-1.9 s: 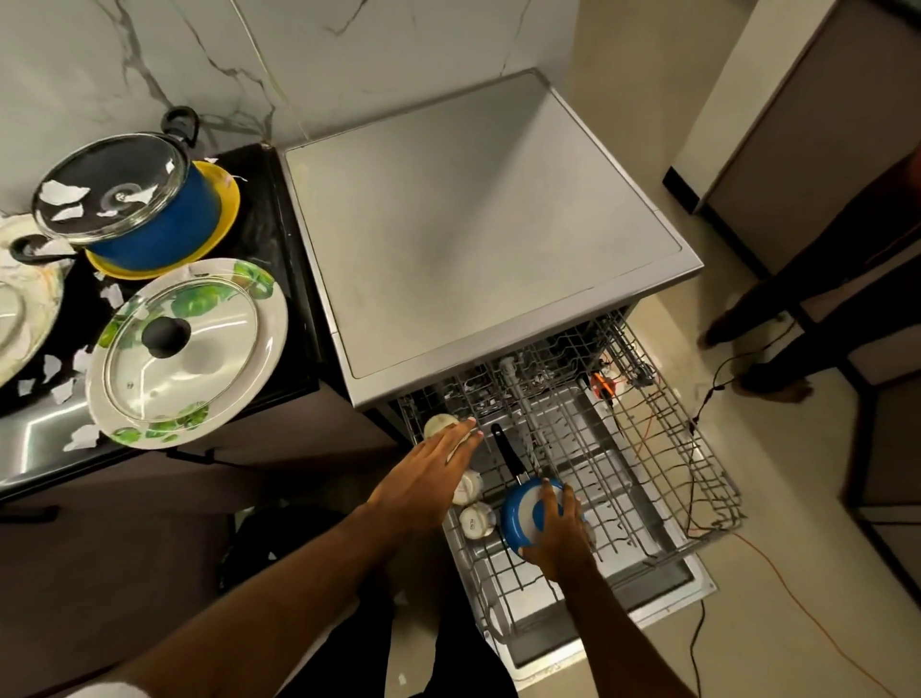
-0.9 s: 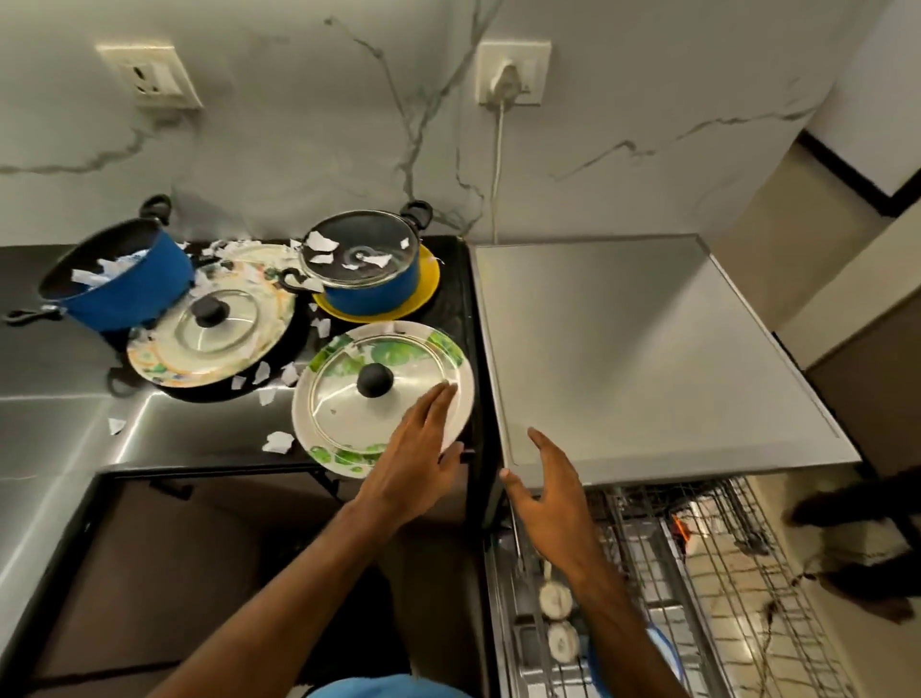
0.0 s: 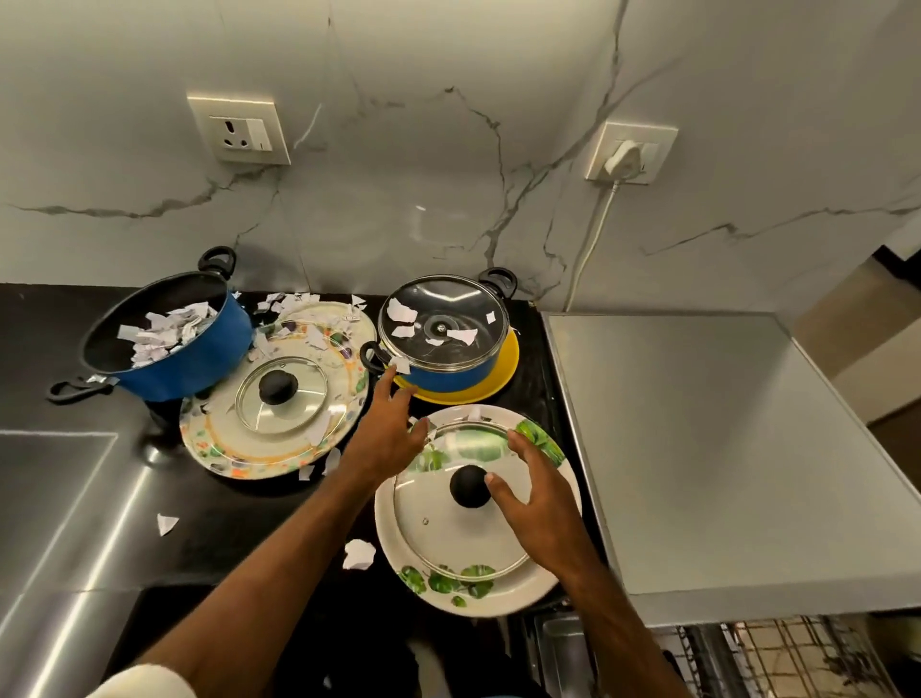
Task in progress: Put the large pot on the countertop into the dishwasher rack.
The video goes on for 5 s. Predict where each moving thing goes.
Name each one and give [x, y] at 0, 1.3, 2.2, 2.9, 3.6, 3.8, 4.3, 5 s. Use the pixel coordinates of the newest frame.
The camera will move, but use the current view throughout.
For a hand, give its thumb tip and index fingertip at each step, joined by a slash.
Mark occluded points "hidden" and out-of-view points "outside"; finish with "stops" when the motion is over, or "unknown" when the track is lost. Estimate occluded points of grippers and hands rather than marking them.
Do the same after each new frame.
large blue two-handled pot: [446, 353] [446, 353] [446, 353] [446, 353] [446, 353] [446, 353] [446, 353] [451, 328]
glass lid with steel rim: [442, 322] [451, 331] [401, 371] [366, 378] [334, 403] [319, 414] [207, 442] [128, 507]
bunch of white paper scraps: [422, 324] [431, 331] [363, 354] [402, 414] [347, 474] stops
left hand: [429, 421]/[417, 387] [442, 373]/[429, 372] [369, 383]/[368, 367] [334, 389]/[322, 377] [303, 421]/[298, 412] [279, 437]/[273, 427] [147, 487]/[158, 481] [86, 561]/[78, 562]
right hand: [491, 475]/[509, 431] [498, 340]/[486, 360] [369, 377]/[351, 344] [401, 391]/[406, 362] [378, 437]/[374, 428] [368, 440]/[364, 438] [342, 422]/[343, 409] [452, 358]/[450, 377]

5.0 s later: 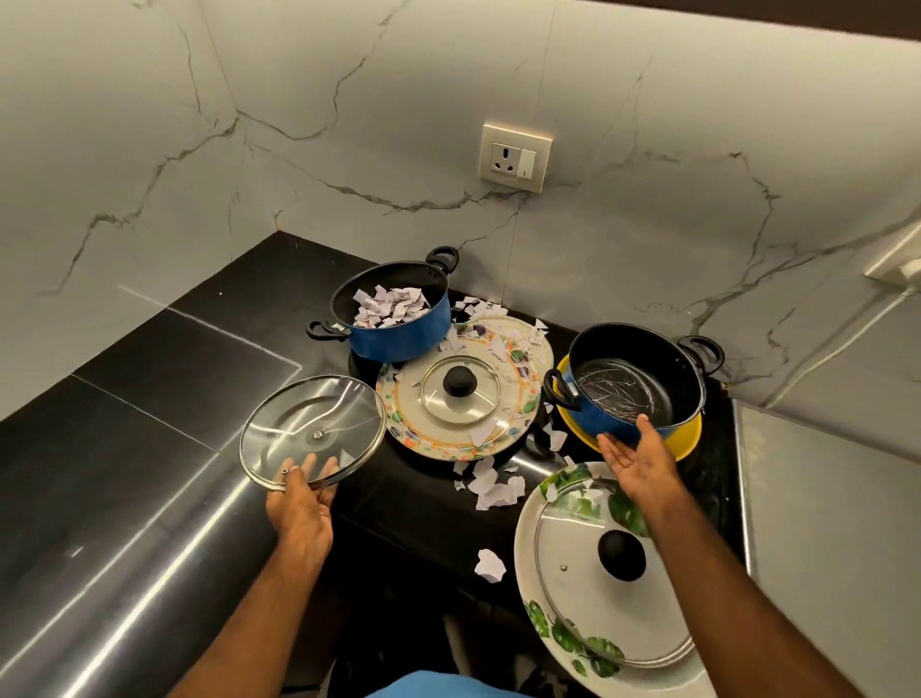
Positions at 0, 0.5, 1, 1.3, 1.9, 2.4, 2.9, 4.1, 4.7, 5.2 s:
large blue two-handled pot: [633, 383] [644, 375] [640, 387] [635, 441] [865, 642] outside hidden hidden hidden outside
left hand: [298, 466]/[290, 463] [312, 445]/[330, 466] [357, 467]/[376, 490] [472, 465]/[484, 478] [692, 583]/[690, 587] outside outside outside outside outside
right hand: [635, 415]/[622, 432] [632, 422]/[641, 424] [638, 459]/[632, 459] [641, 527]/[631, 515] outside outside outside unknown

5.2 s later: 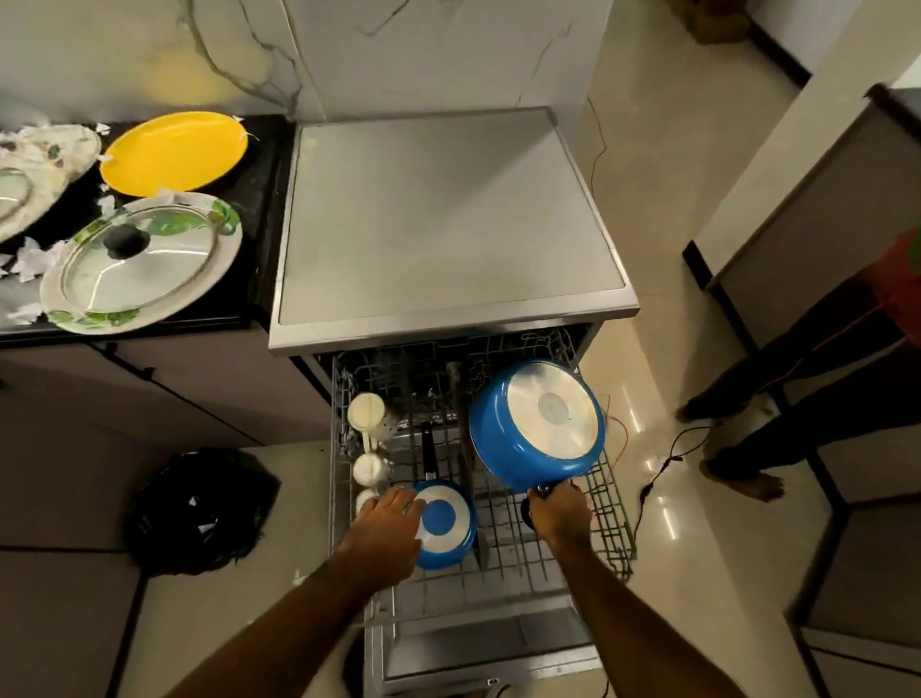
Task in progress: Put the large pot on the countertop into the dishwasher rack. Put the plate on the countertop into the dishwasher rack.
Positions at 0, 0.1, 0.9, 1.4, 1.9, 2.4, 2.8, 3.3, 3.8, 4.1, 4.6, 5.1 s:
large blue two-handled pot: [537, 425] [525, 419] [462, 345] [462, 345] [462, 345] [462, 345] [462, 345] [462, 345] [462, 345] [462, 345] [462, 345] hidden
upper dishwasher wire rack: [478, 475] [478, 475] [478, 475] [467, 443] [452, 375] [446, 355] stops
lower dishwasher wire rack: hidden hidden hidden hidden hidden [434, 396] [438, 400] [443, 409] [456, 442] [461, 465] [468, 494] [471, 491]
left hand: [422, 539]/[424, 491] [424, 531]/[425, 483] [437, 639]/[446, 567] [434, 573]/[449, 521] [421, 413]/[416, 411] [444, 410]/[435, 398] [447, 433]/[439, 393] [448, 439]/[450, 425] [445, 509]/[454, 500] [454, 545]/[457, 544] [454, 581]/[461, 581] [449, 553]/[447, 517]
right hand: [528, 490]/[540, 495] [523, 487]/[533, 491] [504, 567]/[503, 564] [508, 563]/[493, 553] [490, 418]/[476, 403] [475, 360]/[469, 361] [471, 360]/[466, 357] [472, 356]/[463, 354] [490, 522]/[476, 485] [489, 540]/[483, 534] [496, 577]/[493, 571] [470, 546]/[488, 514]

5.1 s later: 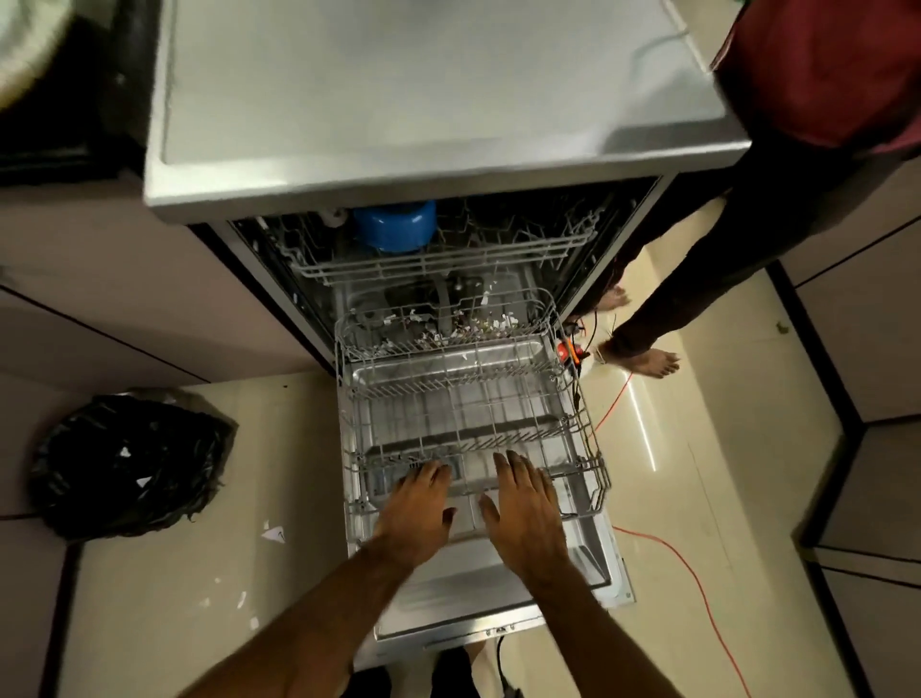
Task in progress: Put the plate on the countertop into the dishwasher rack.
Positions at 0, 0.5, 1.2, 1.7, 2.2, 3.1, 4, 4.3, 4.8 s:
white plate with green leaf print: outside outside outside outside outside outside [19, 90] outside outside
left hand: [454, 503]/[449, 459] [384, 476]/[356, 378] outside unknown
right hand: [482, 494]/[502, 453] [448, 423]/[485, 344] outside outside outside outside/[0, 85] outside/[40, 62] outside [5, 75]/[3, 60]

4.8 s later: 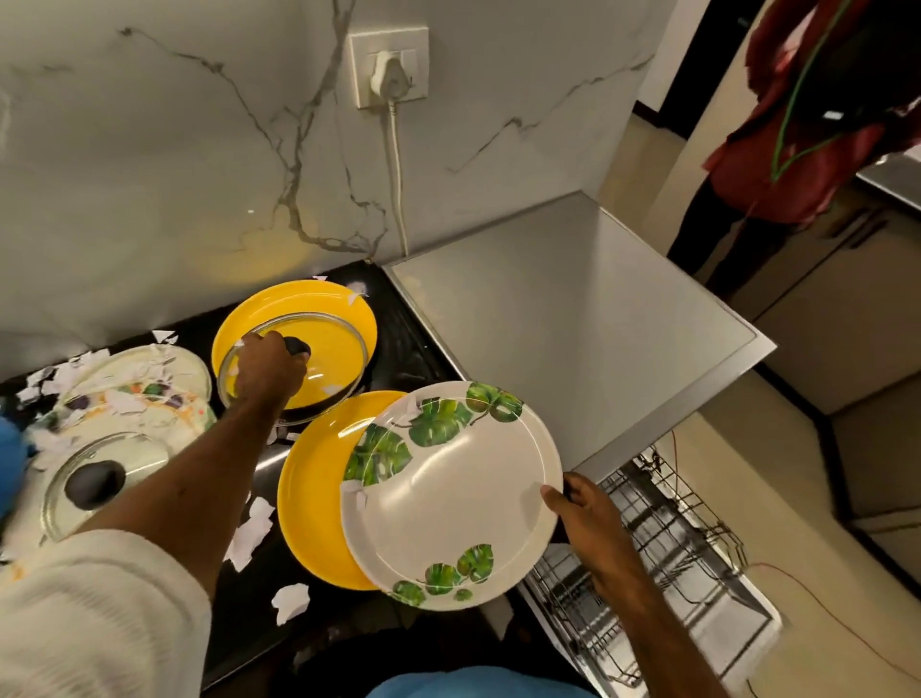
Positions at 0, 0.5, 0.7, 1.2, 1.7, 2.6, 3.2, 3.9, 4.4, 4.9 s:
glass lid with black knob: [294, 363] [297, 337] stops
white plate with green leaf print: [450, 495] [487, 492] [514, 504] [562, 528] [677, 511] [730, 543] [718, 523] [706, 521] [727, 510] [721, 510]
small white paper scrap: [353, 489] [353, 489] [398, 463] [477, 418] [433, 489] stops
left hand: [304, 356]/[278, 355] [441, 403]/[449, 396] [406, 394]/[413, 384] [476, 417]/[454, 404] [698, 445]/[689, 408] [733, 489]/[745, 491] [716, 470]/[725, 467] [698, 483]/[718, 458] [737, 496]/[752, 462] [786, 509]/[798, 457]
right hand: [543, 491]/[540, 485] [595, 488]/[589, 479] [630, 498]/[621, 486] [708, 526]/[694, 516] [853, 559]/[840, 542] [808, 606]/[807, 580] [790, 572]/[790, 553] [771, 555]/[780, 543] [801, 538]/[818, 528] [832, 519]/[847, 496]

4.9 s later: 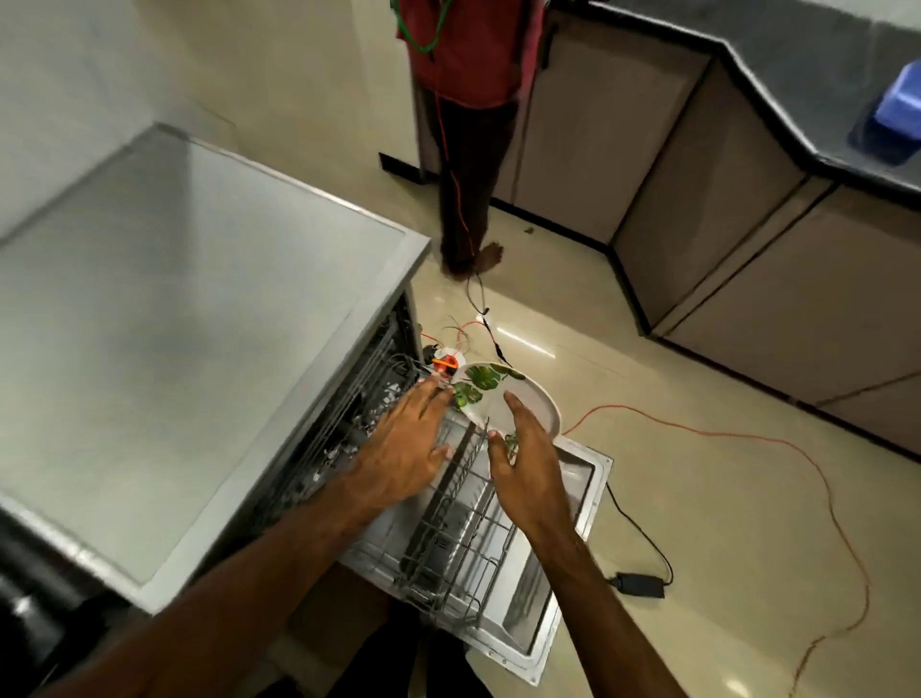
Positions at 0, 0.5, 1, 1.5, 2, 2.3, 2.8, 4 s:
yellow plate: outside outside outside outside outside outside outside [96, 624]
left hand: [454, 442]/[449, 375] [224, 573]/[174, 502] outside outside outside outside outside outside
right hand: [494, 431]/[510, 393] [290, 535]/[291, 468] outside outside outside outside outside [213, 540]/[236, 539]

